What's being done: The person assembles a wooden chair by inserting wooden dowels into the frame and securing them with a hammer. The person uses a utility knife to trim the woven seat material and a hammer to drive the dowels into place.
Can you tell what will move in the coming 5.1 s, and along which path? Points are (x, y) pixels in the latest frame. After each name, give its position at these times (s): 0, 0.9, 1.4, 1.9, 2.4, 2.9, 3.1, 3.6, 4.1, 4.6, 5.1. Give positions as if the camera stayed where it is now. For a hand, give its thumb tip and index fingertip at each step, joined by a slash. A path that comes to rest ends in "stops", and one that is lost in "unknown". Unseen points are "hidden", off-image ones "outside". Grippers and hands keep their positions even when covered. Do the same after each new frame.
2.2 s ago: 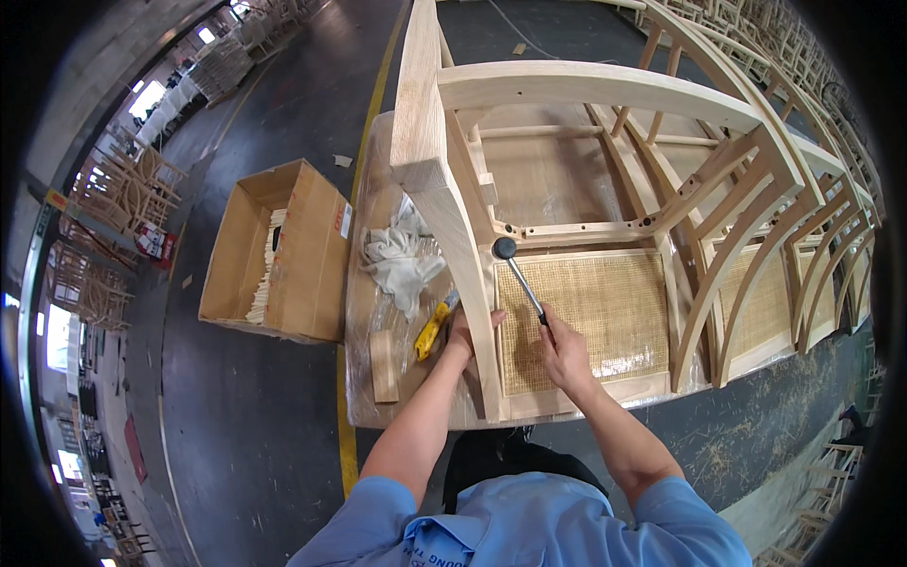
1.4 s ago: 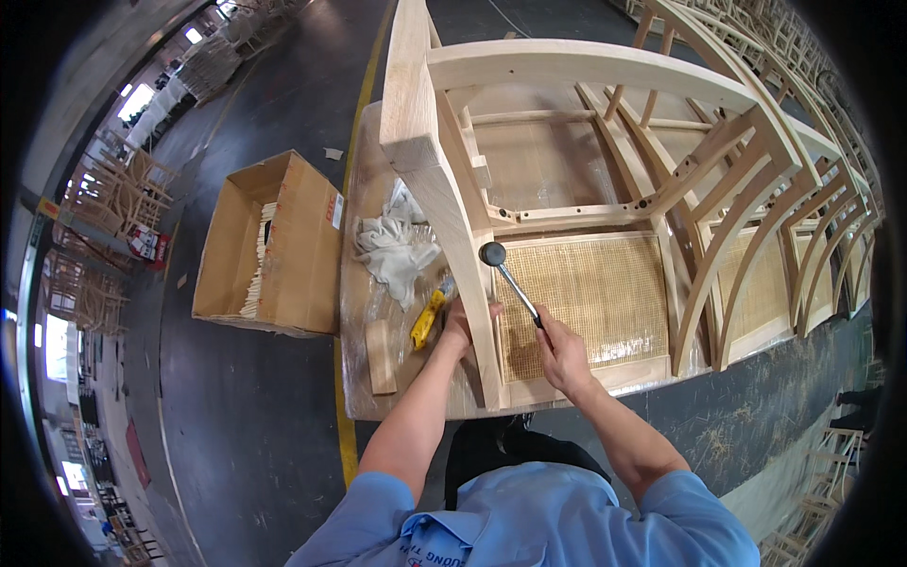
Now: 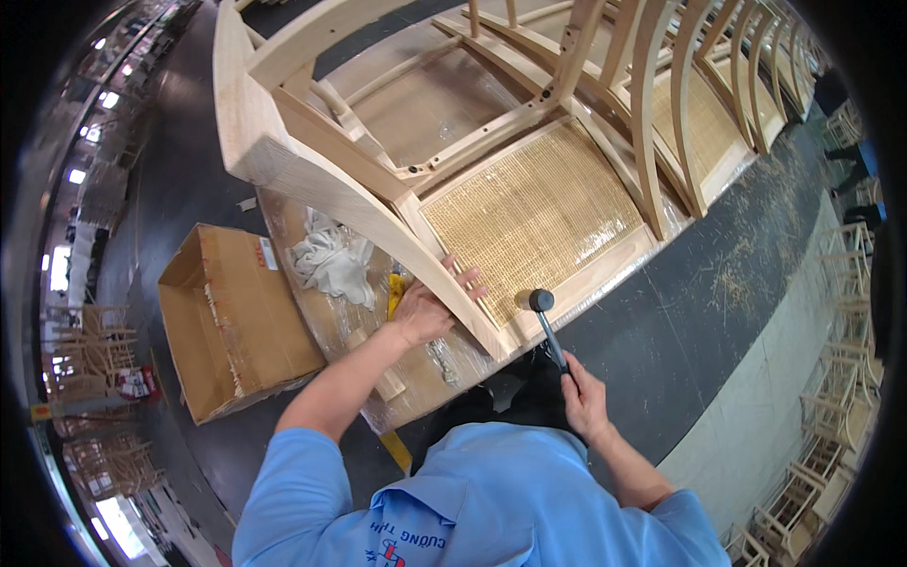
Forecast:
rubber mallet: (548, 332) (527, 358) (524, 357) (526, 361) (527, 363) (535, 364) (525, 350) (514, 330) (507, 313) (489, 292) (474, 265)
left hand: (461, 306)/(482, 282) (472, 323)/(496, 306) (468, 323)/(495, 306) (470, 321)/(494, 306) (467, 318)/(493, 301) (466, 320)/(491, 301) (464, 319)/(488, 291) (462, 316)/(480, 273) (462, 307)/(461, 251) (450, 295)/(443, 235) (420, 256)/(427, 220)
right hand: (564, 376)/(564, 351) (529, 401)/(538, 378) (530, 400)/(536, 376) (536, 401)/(543, 379) (530, 398)/(536, 374) (535, 400)/(542, 377) (533, 395)/(539, 370) (527, 378)/(530, 352) (525, 364)/(527, 338) (512, 345)/(514, 316) (502, 317)/(502, 287)

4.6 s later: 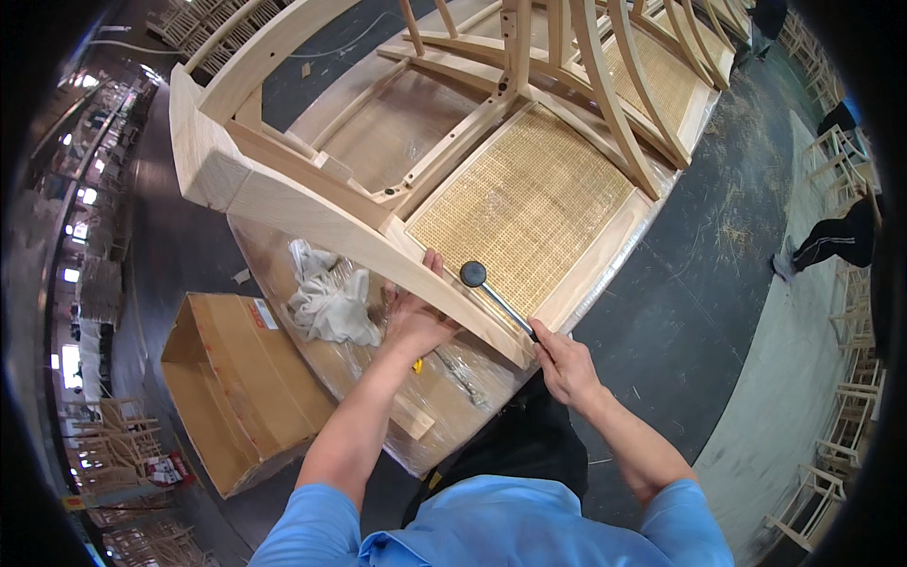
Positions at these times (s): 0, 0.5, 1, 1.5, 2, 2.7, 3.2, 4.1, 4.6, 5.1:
rubber mallet: (499, 299) (476, 274) (464, 265) (611, 318) (633, 284) (521, 299) (560, 316) (588, 353) (644, 304) (620, 343)
small wooden block: (408, 417) (408, 417) (396, 410) (436, 416) (487, 291) (466, 316) (504, 339) (535, 365) (518, 351) (533, 356)
left hand: (459, 314)/(436, 254) (419, 282)/(417, 242) (401, 388)/(347, 374) (421, 390)/(377, 373) (475, 289)/(436, 258) (486, 299)/(444, 280) (518, 326)/(482, 299) (535, 350)/(500, 321) (513, 337)/(469, 316) (534, 345)/(495, 317)
right hand: (537, 348)/(531, 318) (518, 321)/(511, 290) (504, 306)/(497, 276) (644, 359)/(635, 331) (672, 321)/(658, 296) (597, 321)/(572, 287) (632, 344)/(610, 312) (653, 358)/(635, 335) (680, 330)/(665, 303) (663, 354)/(652, 327)

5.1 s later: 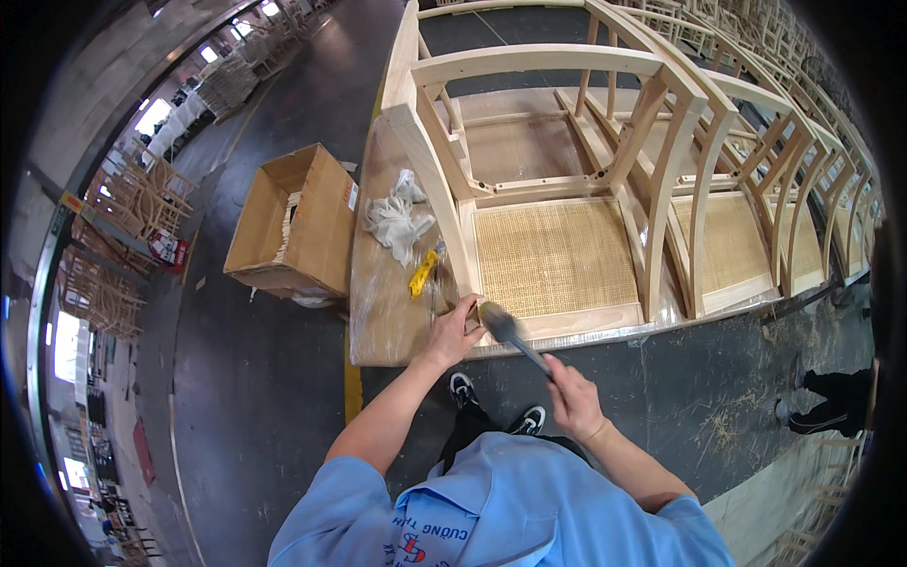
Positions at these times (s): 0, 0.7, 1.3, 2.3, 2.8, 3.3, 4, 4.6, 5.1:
rubber mallet: (526, 350) (520, 295) (496, 280) (491, 252) (488, 201) (481, 211) (497, 292) (489, 297) (495, 307)
small wooden block: (472, 312) (466, 265) (455, 258) (467, 239) (469, 208) (464, 220) (468, 264) (456, 268) (466, 276)
left hand: (485, 330)/(476, 295) (476, 284)/(464, 249) (467, 280)/(458, 246) (473, 253)/(473, 238) (478, 234)/(469, 212) (478, 240)/(470, 216) (475, 283)/(481, 262) (466, 286)/(463, 255) (484, 297)/(481, 261)
right hand: (551, 386)/(552, 356) (547, 344)/(546, 307) (528, 327)/(525, 294) (509, 301)/(512, 266) (510, 259)/(513, 225) (509, 268)/(510, 233) (515, 342)/(518, 307) (507, 351)/(513, 319) (520, 364)/(525, 329)

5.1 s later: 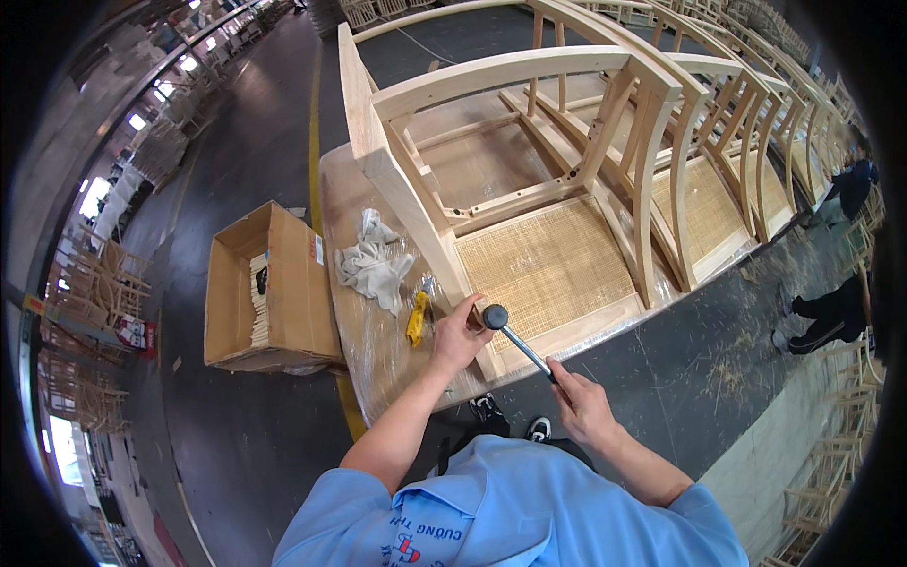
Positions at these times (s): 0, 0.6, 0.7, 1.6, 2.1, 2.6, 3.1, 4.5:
rubber mallet: (520, 344) (539, 380) (560, 396) (569, 430) (400, 358) (403, 348) stops
small wooden block: (478, 318) (489, 355) (495, 358) (482, 413) (376, 367) stops
yellow utility knife: (417, 316) (417, 316) (417, 316) (417, 316) (417, 316) (404, 313) (424, 311) (514, 367)
left hand: (496, 330)/(484, 295) (503, 357)/(489, 322) (505, 361)/(492, 325) (484, 400)/(467, 373) (377, 350)/(362, 343) (393, 422)/(386, 408) (452, 425)/(453, 405) (487, 364)/(481, 353)
right hand: (554, 391)/(551, 356) (572, 416)/(569, 386) (572, 422)/(570, 391) (592, 452)/(586, 428) (440, 393)/(435, 371) (409, 316)/(433, 290) (422, 330)/(432, 317) (521, 376)/(514, 349)

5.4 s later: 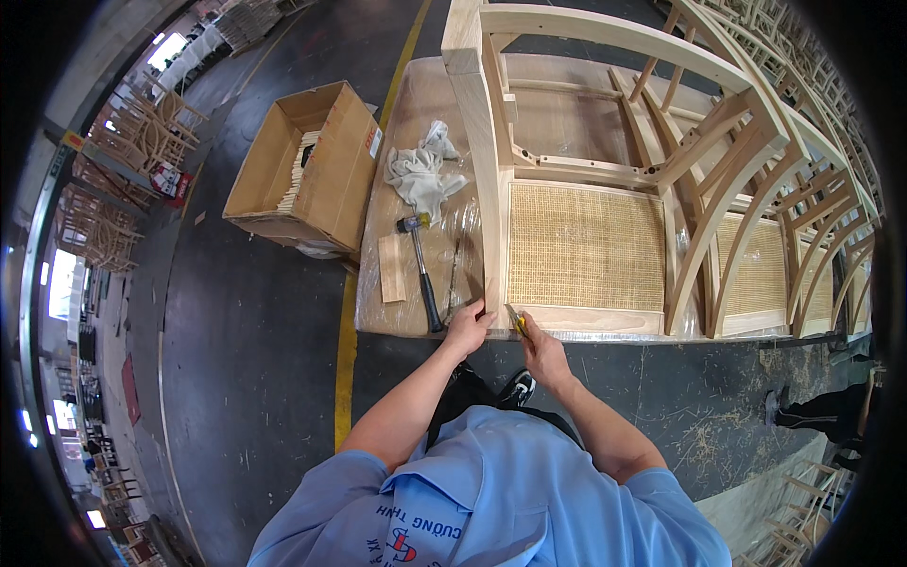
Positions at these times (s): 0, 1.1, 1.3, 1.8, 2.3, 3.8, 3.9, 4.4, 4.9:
yellow utility knife: (520, 325) (578, 378) (595, 385) (557, 342) (453, 256) (438, 247) stops
thin wooden spline strip: hidden hidden hidden hidden hidden (234, 83) (242, 83) (456, 116) (422, 120)
left hand: (496, 313)/(496, 300) (528, 350)/(512, 317) (527, 348)/(504, 305) (516, 369)/(515, 352) (344, 265)/(350, 269) (247, 107)/(247, 103) (267, 109)/(270, 105) (470, 151)/(463, 126) (449, 153)/(436, 136)
right hand: (524, 340)/(525, 310) (579, 393)/(581, 365) (590, 397)/(596, 370) (557, 356)/(560, 331) (450, 269)/(458, 246) (512, 336)/(514, 326) (539, 345)/(539, 335) (664, 336)/(673, 331) (658, 332)/(663, 325)

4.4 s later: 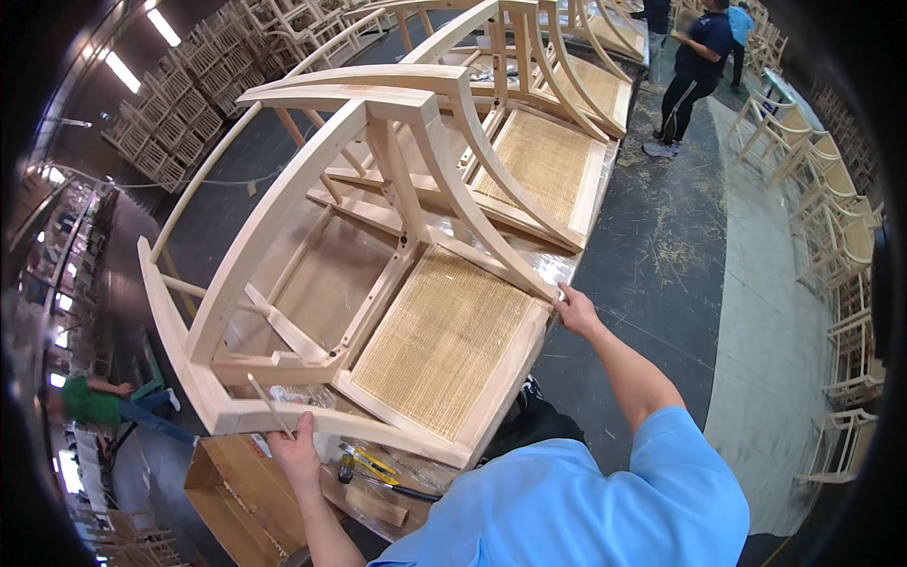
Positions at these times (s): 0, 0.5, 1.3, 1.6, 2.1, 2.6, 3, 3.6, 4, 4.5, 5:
thin wooden spline strip: (271, 405) (261, 437) (499, 352) (480, 339) (475, 282) (480, 283) (481, 283) (481, 282) (481, 282) (481, 281) (475, 267)
left hand: (305, 415)/(281, 402) (299, 434)/(280, 430) (485, 361)/(488, 353) (494, 340)/(503, 331) (477, 294)/(495, 289) (483, 291)/(500, 287) (481, 294)/(502, 289) (483, 295)/(505, 288) (487, 296)/(508, 288) (498, 295)/(511, 291) (480, 275)/(478, 269)
right hand: (553, 300)/(555, 285) (547, 305)/(545, 293) (553, 332)/(541, 325) (542, 325)/(535, 325) (556, 326)/(551, 327) (552, 336)/(545, 338) (538, 321)/(557, 311) (526, 309)/(568, 297) (530, 314)/(571, 296) (530, 308)/(569, 292) (531, 303)/(564, 284)

